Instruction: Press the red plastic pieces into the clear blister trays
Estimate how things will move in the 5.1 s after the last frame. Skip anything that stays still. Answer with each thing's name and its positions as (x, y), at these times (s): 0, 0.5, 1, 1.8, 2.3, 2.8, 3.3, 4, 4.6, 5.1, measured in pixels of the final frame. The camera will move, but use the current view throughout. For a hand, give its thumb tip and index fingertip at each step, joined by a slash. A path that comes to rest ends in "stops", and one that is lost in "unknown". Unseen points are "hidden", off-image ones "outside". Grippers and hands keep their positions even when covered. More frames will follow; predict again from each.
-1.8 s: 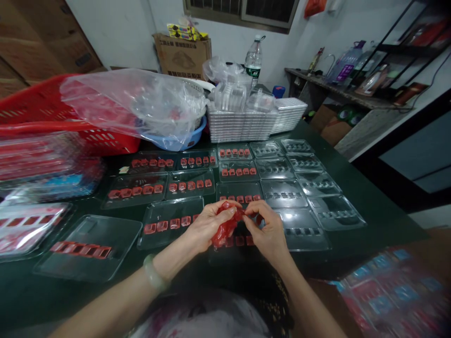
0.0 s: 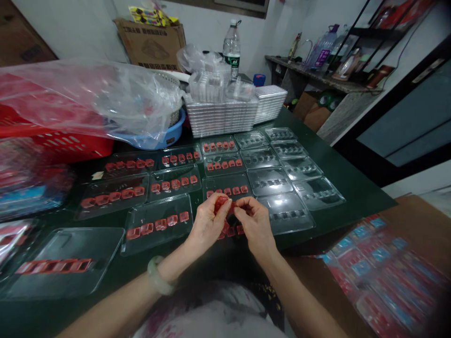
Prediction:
bunch of red plastic pieces: (223, 212) (219, 219) (205, 204) (210, 229) (211, 237) (209, 237) (215, 237) (221, 234) (234, 240) (234, 243)
small red plastic piece: hidden hidden (245, 208) (233, 215) (231, 219) (232, 222) (236, 223) (276, 215) (269, 218) (269, 218)
left hand: (230, 201)/(231, 202) (228, 201)/(226, 209) (212, 188)/(215, 190) (225, 215)/(228, 215) (224, 215)/(228, 219) (223, 220)/(223, 222) (228, 219)/(228, 220) (235, 218)/(237, 221) (251, 226)/(254, 229) (253, 228)/(256, 232)
right hand: (237, 209)/(235, 208) (234, 213)/(236, 213) (254, 211)/(256, 210) (237, 213)/(237, 214) (236, 216)/(235, 216) (237, 220)/(239, 211) (241, 230)/(236, 218) (277, 217)/(275, 213) (273, 218)/(266, 200) (258, 224)/(254, 221)

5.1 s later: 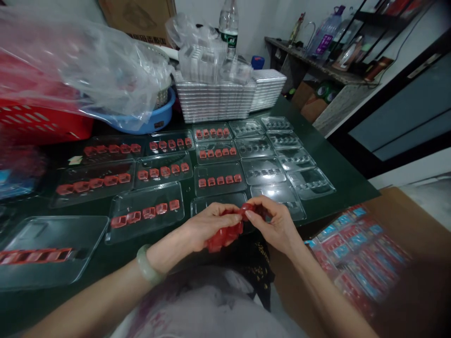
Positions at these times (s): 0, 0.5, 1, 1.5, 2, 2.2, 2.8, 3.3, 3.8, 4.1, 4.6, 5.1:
bunch of red plastic pieces: (225, 231) (221, 227) (222, 223) (221, 224) (219, 224) (222, 224) (219, 232) (220, 233) (221, 228) (222, 224) (230, 222) (234, 225)
small red plastic piece: (247, 208) (238, 209) (237, 209) (236, 214) (233, 214) (235, 214) (239, 218) (239, 220) (283, 200) (270, 204) stops
left hand: (244, 217)/(247, 220) (237, 207)/(238, 213) (236, 206)/(239, 208) (236, 206)/(236, 213) (235, 207)/(234, 215) (236, 207)/(240, 208) (235, 214)/(234, 217) (235, 214)/(233, 218) (235, 212)/(242, 214) (230, 204)/(238, 209) (240, 205)/(246, 205) (247, 209)/(251, 205)
right hand: (250, 212)/(246, 209) (243, 210)/(241, 212) (241, 210)/(240, 201) (239, 215)/(239, 213) (235, 218)/(240, 216) (237, 217)/(240, 216) (243, 216)/(245, 220) (245, 226)/(241, 214) (281, 206)/(278, 200) (272, 206)/(268, 203) (273, 207)/(272, 189) (261, 206)/(257, 202)

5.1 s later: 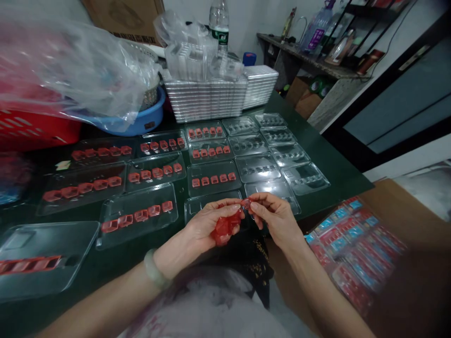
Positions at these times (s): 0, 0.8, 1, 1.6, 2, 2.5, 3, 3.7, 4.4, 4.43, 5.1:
bunch of red plastic pieces: (227, 224) (223, 223) (222, 223) (227, 226) (224, 224) (225, 224) (228, 221) (233, 223) (237, 225) (237, 225) (240, 221)
small red plastic piece: (246, 204) (242, 216) (239, 210) (242, 216) (282, 202) (273, 199) stops
small red plastic piece: hidden hidden hidden hidden hidden hidden hidden (250, 209) (285, 197) (283, 198) (281, 198)
left hand: (240, 208)/(244, 203) (241, 214)/(242, 218) (237, 208)/(238, 209) (244, 215)/(243, 215) (236, 206)/(238, 212) (235, 205)/(239, 212) (236, 204)/(247, 203) (248, 203)/(246, 209) (249, 202)/(255, 213) stops
right hand: (253, 205)/(250, 200) (245, 211)/(240, 213) (245, 212)/(240, 204) (247, 216)/(244, 211) (283, 200)/(282, 199) (274, 196)/(273, 196) (272, 199)/(270, 202) (254, 214)/(249, 203) (287, 198)/(284, 195) (286, 198)/(283, 195) (280, 194)/(283, 198)

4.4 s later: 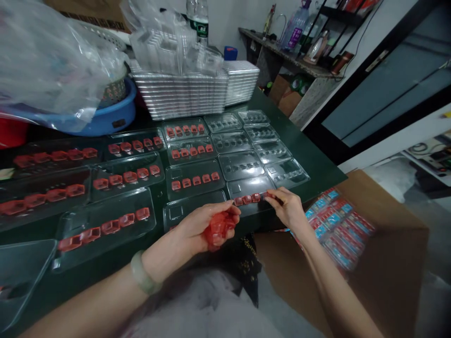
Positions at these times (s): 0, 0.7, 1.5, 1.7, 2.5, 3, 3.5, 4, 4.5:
bunch of red plastic pieces: (219, 229) (222, 225) (221, 222) (222, 224) (216, 226) (217, 232) (215, 230) (219, 226) (214, 219)
small red plastic piece: hidden hidden hidden hidden (234, 203) (232, 216) (274, 192) (270, 192) (267, 194)
left hand: (231, 204)/(237, 214) (232, 202)/(239, 212) (229, 195)/(234, 206) (230, 194)/(232, 207) (230, 206)/(233, 206) (237, 213)/(235, 219) (229, 203)/(233, 219) (230, 198)/(236, 214) (219, 188)/(225, 205)
right hand: (269, 196)/(266, 193) (264, 192)/(267, 195) (228, 221)/(224, 204) (225, 214)/(221, 211) (241, 205)/(234, 197) (237, 218)/(233, 209) (276, 192)/(274, 189) (269, 191)/(266, 192) (227, 216)/(218, 203)

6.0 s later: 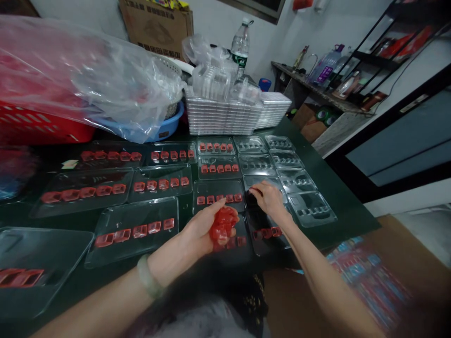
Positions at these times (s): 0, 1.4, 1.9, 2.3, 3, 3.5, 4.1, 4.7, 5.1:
bunch of red plastic pieces: (223, 226) (230, 233) (229, 231) (233, 237) (238, 232) (227, 220) (203, 226) (221, 245) (221, 238)
small red plastic piece: hidden (247, 218) (247, 222) (248, 223) (256, 219) (268, 196) (231, 223) (238, 221) (238, 227)
left hand: (227, 199)/(235, 212) (247, 213)/(246, 216) (249, 217)/(246, 218) (249, 216)/(245, 222) (252, 215)/(250, 219) (236, 201)/(239, 205) (218, 208)/(216, 207) (239, 226)/(236, 229) (241, 233)/(240, 234)
right hand: (253, 190)/(252, 190) (248, 226)/(254, 222) (251, 225)/(251, 218) (251, 225)/(251, 218) (260, 220)/(256, 218) (267, 198)/(262, 193) (236, 226)/(229, 222) (245, 227)/(238, 225) (243, 226)/(241, 231)

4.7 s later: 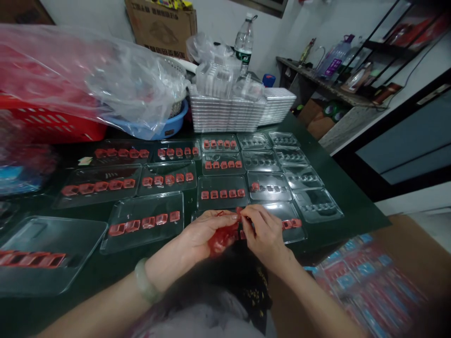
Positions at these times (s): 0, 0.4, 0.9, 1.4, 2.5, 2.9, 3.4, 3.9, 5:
bunch of red plastic pieces: (223, 236) (222, 229) (224, 222) (224, 234) (223, 222) (228, 220) (233, 223) (230, 221) (237, 224)
small red plastic piece: (240, 213) (240, 220) (234, 218) (240, 221) (261, 186) stops
left hand: (240, 218)/(237, 221) (242, 225)/(242, 227) (231, 220)/(239, 221) (244, 223)/(241, 229) (232, 199)/(241, 209) (233, 197)/(237, 205) (241, 201)/(250, 210) (238, 200)/(246, 208) (242, 195)/(251, 205)
right hand: (246, 220)/(239, 218) (244, 218)/(242, 223) (237, 219)/(237, 224) (244, 230)/(239, 219) (263, 187)/(260, 188) (242, 218)/(234, 207) (274, 195)/(270, 190) (274, 185)/(269, 186) (251, 203)/(251, 209)

